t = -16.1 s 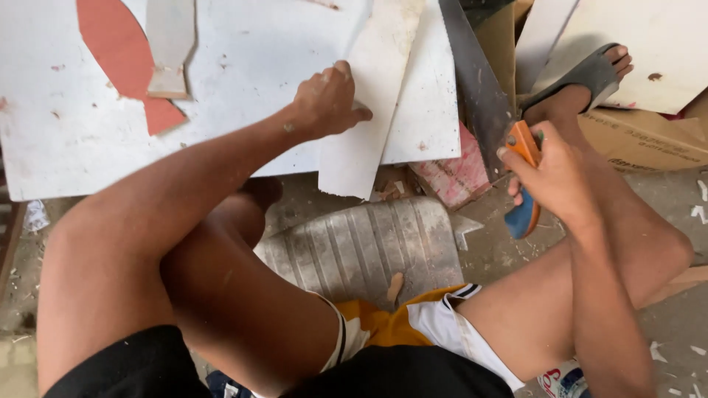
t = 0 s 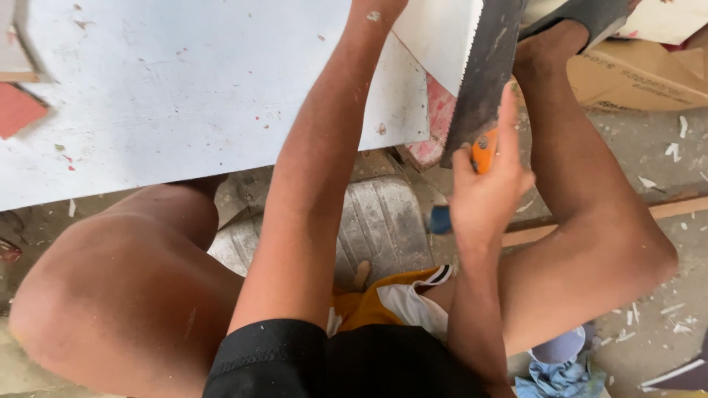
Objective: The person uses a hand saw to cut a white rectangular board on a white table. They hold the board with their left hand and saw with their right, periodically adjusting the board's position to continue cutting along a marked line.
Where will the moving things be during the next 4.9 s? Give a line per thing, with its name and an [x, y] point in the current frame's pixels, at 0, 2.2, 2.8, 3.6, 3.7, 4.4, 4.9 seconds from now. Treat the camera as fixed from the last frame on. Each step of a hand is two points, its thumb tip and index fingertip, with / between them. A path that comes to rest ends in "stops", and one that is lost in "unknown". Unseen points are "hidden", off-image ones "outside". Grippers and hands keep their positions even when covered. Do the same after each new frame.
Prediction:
hand saw with orange and blue handle: [487, 77] [511, 109] [538, 140] [494, 174] [510, 171] [516, 166] [551, 174]
white board with curved edge: hidden hidden [387, 61] [424, 86] [425, 92] [376, 134] [425, 130]
right hand: [473, 158]/[512, 94] [483, 188]/[542, 155] [526, 193]/[568, 162] [486, 248]/[491, 261] [491, 242]/[496, 257] [487, 240]/[493, 258] [513, 276]/[556, 239]

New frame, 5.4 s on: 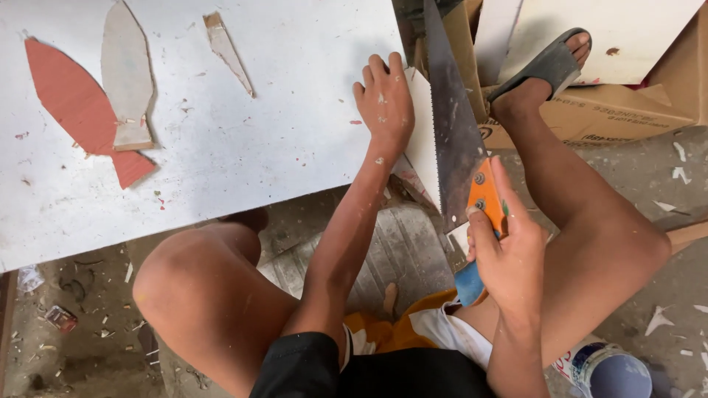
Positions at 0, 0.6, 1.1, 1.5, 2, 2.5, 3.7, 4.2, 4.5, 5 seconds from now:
hand saw with orange and blue handle: [457, 144] [449, 134] [457, 127] [455, 119] [442, 79] [434, 72] [455, 147] [433, 100] [453, 153] [428, 96]
white board with curved edge: [424, 155] [462, 147] [479, 151] [493, 151] [494, 151] [481, 153] [487, 145] stops
left hand: [378, 87]/[393, 76] [388, 79]/[398, 73] [407, 66]/[400, 64] [397, 70]/[387, 42] stops
right hand: [479, 214]/[498, 159] [472, 195]/[478, 145] [485, 175]/[486, 121] [477, 180]/[482, 128] [456, 120]/[461, 67] [451, 104]/[453, 52] [481, 190]/[479, 133] [451, 133]/[452, 77] [475, 202]/[474, 145] [450, 136]/[445, 78]

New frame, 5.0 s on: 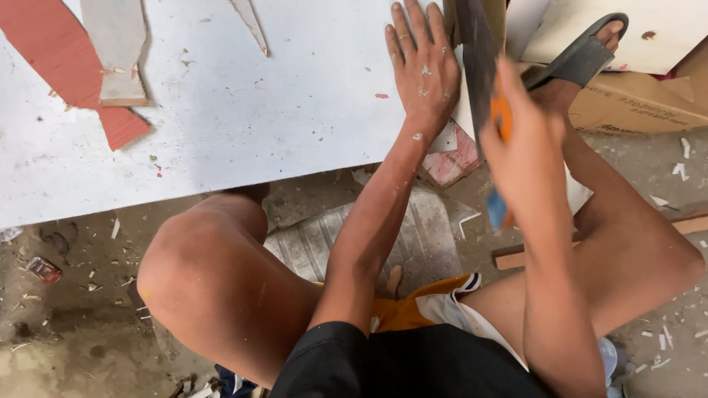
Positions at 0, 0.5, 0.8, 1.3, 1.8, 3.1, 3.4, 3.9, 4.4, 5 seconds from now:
hand saw with orange and blue handle: [481, 77] [490, 43] [507, 107] [488, 34] [506, 109] [681, 150] [601, 155] [544, 152] [545, 145] [532, 136]
white board with curved edge: [518, 135] [510, 133] [516, 133] [511, 128] [512, 131] [479, 137] [417, 118] [425, 114] [429, 26] [435, 29]
left hand: [438, 40]/[431, 4] [443, 41]/[433, 6] [440, 36]/[431, 2] [442, 37]/[430, 3] [439, 40]/[431, 6] outside/[447, 29] outside [463, 141]/[441, 62] [453, 83]/[467, 26] [433, 3]/outside
right hand: [500, 128]/[504, 57] [512, 82]/[483, 38] [534, 155]/[533, 82] [510, 66]/[507, 0] [528, 155]/[539, 95] [659, 281]/outside [592, 245]/[649, 207] [539, 214]/[580, 188] [529, 217]/[573, 190] [516, 220]/[554, 194]

